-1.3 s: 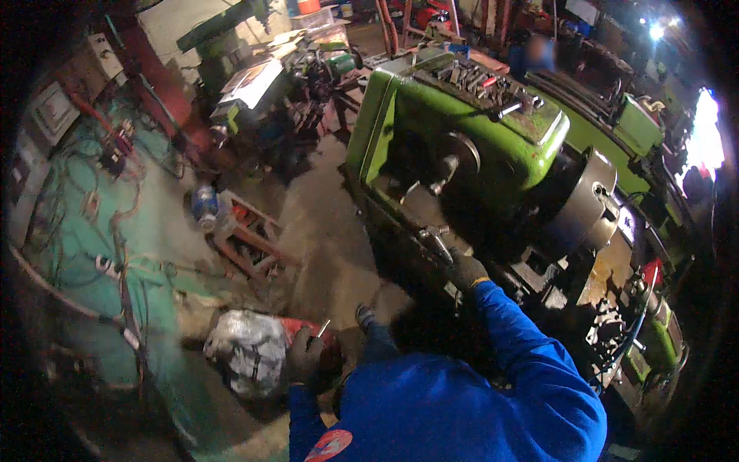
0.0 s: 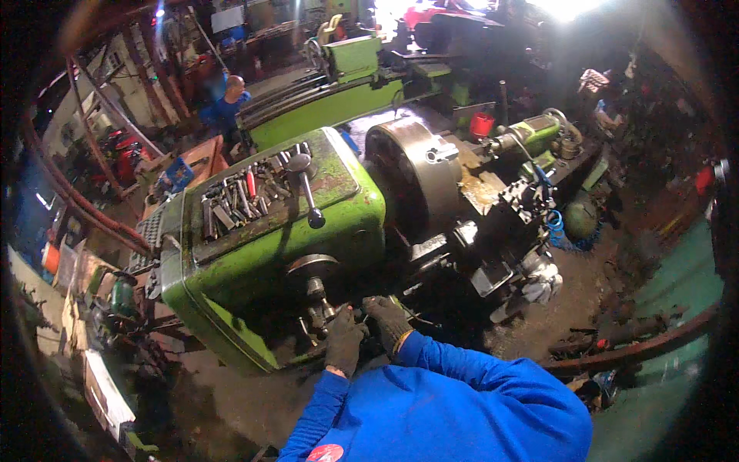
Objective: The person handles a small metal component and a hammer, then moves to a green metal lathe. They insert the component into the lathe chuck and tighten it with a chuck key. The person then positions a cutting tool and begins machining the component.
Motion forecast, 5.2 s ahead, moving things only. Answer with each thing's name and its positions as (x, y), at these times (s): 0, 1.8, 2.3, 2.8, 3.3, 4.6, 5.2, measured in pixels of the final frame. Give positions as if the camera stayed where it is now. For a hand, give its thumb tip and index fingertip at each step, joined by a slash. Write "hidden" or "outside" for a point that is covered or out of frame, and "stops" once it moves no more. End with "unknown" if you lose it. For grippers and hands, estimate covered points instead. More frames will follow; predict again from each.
small steel tool bit: hidden hidden hidden hidden hidden (511, 233) (528, 236)
round steel lathe chuck: (416, 176) (416, 176) (416, 176) (407, 182) (404, 185) (389, 192) (389, 192)
left hand: (362, 327)/(358, 312) (488, 288)/(474, 269) (464, 206)/(453, 180) (411, 137)/(374, 121) (404, 137)/(371, 118) (494, 240)/(487, 229) (521, 232)/(512, 223)
right hand: (365, 312)/(361, 306) (498, 265)/(494, 266) (544, 229)/(537, 228) (571, 161)/(565, 156) (551, 186)/(544, 181) (523, 232)/(513, 229) (543, 236)/(530, 231)

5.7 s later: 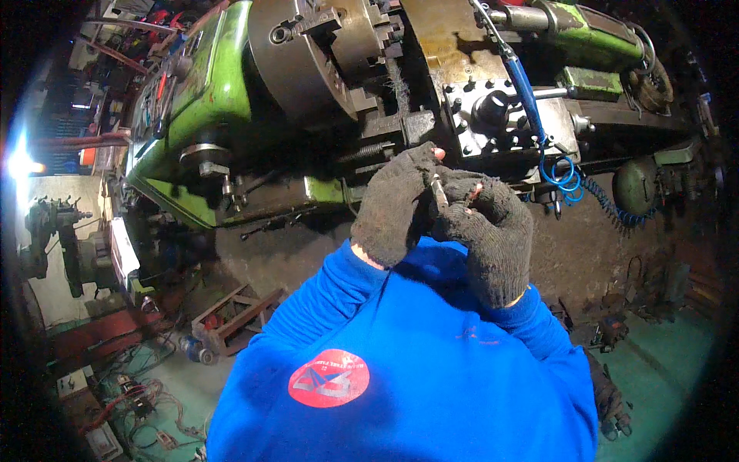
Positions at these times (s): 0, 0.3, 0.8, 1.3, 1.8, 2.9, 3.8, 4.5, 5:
small steel tool bit: (439, 193) (438, 193) (435, 195) (433, 198) (434, 206) (433, 200) (439, 210) stops
left hand: (448, 210)/(455, 183) (435, 201)/(450, 175) (434, 205)/(447, 174) (424, 198)/(438, 172) (445, 213)/(444, 170) (449, 221)/(447, 169) (447, 205)/(455, 176) (449, 209)/(455, 179) (450, 210)/(451, 168)
right hand: (452, 212)/(447, 188) (450, 213)/(448, 189) (445, 216)/(445, 191) (444, 223)/(443, 194) (442, 230)/(441, 205) (440, 233)/(439, 200) stops

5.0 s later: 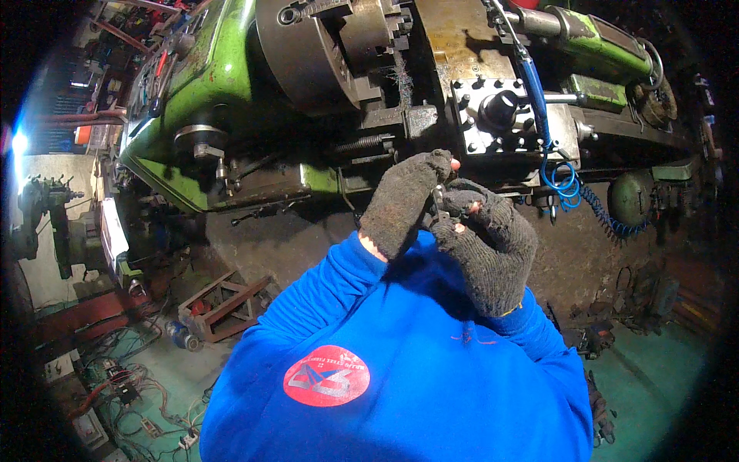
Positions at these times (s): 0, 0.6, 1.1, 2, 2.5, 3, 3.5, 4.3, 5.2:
small steel tool bit: (439, 201) (439, 202) (450, 201) (454, 202) (454, 202) (450, 200) (462, 210) (462, 218) (475, 193)
left hand: (451, 207)/(456, 165) (453, 206)/(455, 168) (446, 219)/(450, 175) (460, 225)/(462, 182) (456, 218)/(460, 181) (458, 226)/(457, 179) (445, 202)/(461, 188) (455, 239)/(470, 199) (437, 181)/(451, 155)
right hand: (442, 230)/(447, 195) (442, 236)/(447, 199) (455, 230)/(461, 202) (456, 229)/(468, 191) (456, 229)/(469, 190) (460, 225)/(462, 200) (458, 239)/(467, 206) (454, 250)/(471, 213) (496, 211)/(494, 192)

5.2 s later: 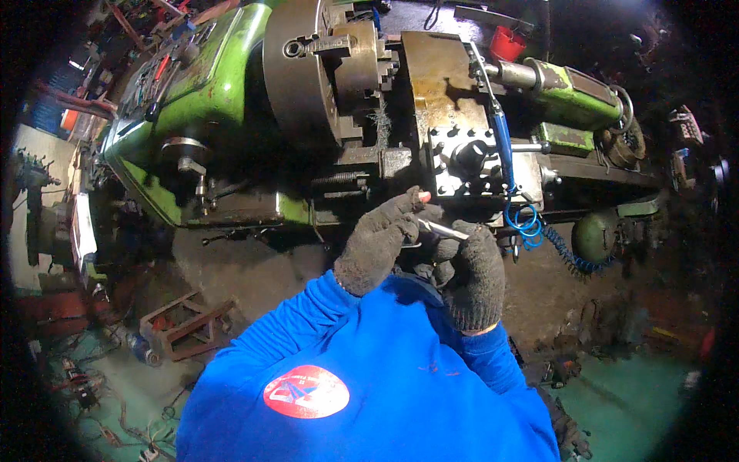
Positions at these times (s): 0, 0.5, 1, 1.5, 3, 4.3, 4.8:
small steel tool bit: (445, 230) (410, 246) (442, 260) (522, 286) (486, 305) (556, 289) (545, 294)
left hand: (410, 218)/(424, 196) (383, 220)/(399, 202) (415, 242)/(426, 222) (498, 293)/(514, 263) (469, 278)/(474, 274) (534, 288)/(533, 271) (514, 286)/(518, 277)
right hand: (463, 246)/(462, 229) (418, 266)/(423, 254) (467, 283)/(464, 278) (534, 300)/(526, 289) (484, 337)/(497, 323) (579, 288)/(564, 301) (560, 323)/(556, 313)

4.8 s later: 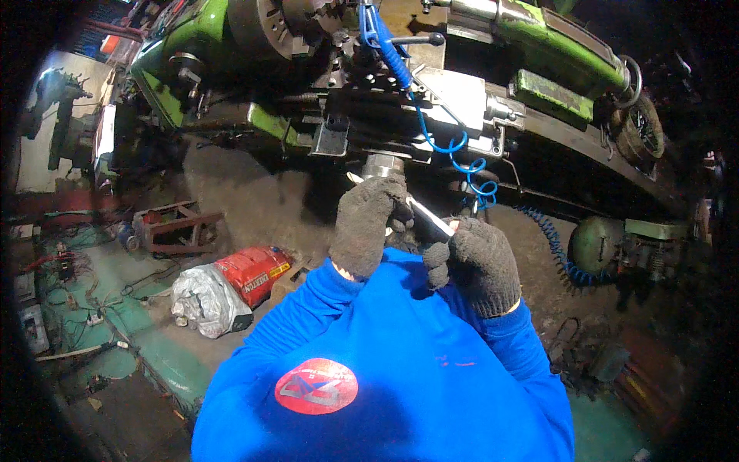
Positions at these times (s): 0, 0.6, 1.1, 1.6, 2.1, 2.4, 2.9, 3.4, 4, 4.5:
small steel tool bit: (431, 217) (357, 200) (332, 204) (329, 195) (337, 195) (353, 195) (427, 203) (479, 217) (476, 215) (425, 191)
left hand: (389, 193)/(404, 188) (333, 163)/(348, 170) (316, 169)/(332, 171) (313, 157)/(331, 157) (322, 153)/(337, 154) (336, 151)/(352, 151) (404, 163)/(416, 150) (457, 181)/(469, 173) (449, 193)/(458, 177) (399, 149)/(412, 154)
right hand: (438, 261)/(441, 249) (358, 229)/(367, 215) (324, 229)/(330, 214) (321, 235)/(332, 204) (324, 233)/(344, 203) (349, 224)/(355, 208) (420, 252)/(424, 228) (491, 266)/(486, 251) (486, 255)/(482, 239) (446, 209)/(437, 205)

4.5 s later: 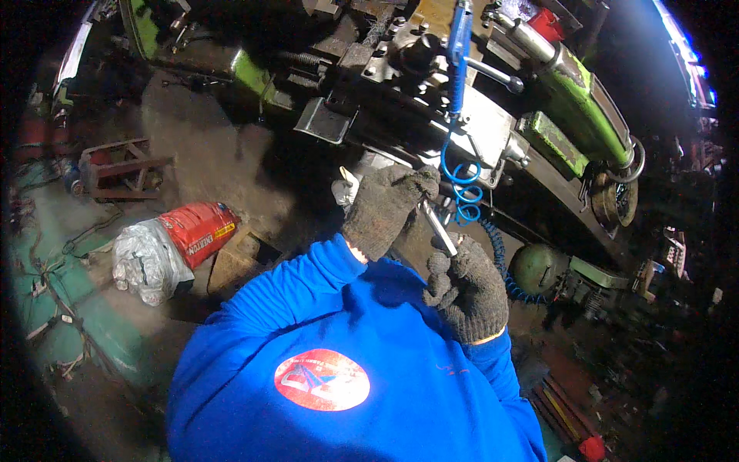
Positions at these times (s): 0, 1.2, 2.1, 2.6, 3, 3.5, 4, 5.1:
small steel tool bit: (439, 229) (505, 265) (521, 244) (526, 222) (528, 226) (530, 245) (527, 262) (535, 264)
left hand: (427, 179)/(432, 182) (492, 225)/(494, 205) (510, 212)/(510, 189) (521, 184)/(523, 169) (525, 191)/(527, 179) (527, 215)/(530, 216) (522, 234)/(528, 225) (529, 238)/(535, 211)
right hand: (457, 255)/(443, 242) (501, 308)/(503, 296) (522, 272)/(517, 251) (543, 235)/(519, 227) (541, 242)/(521, 232) (528, 274)/(522, 260) (538, 284)/(524, 275) (535, 293)/(530, 280)

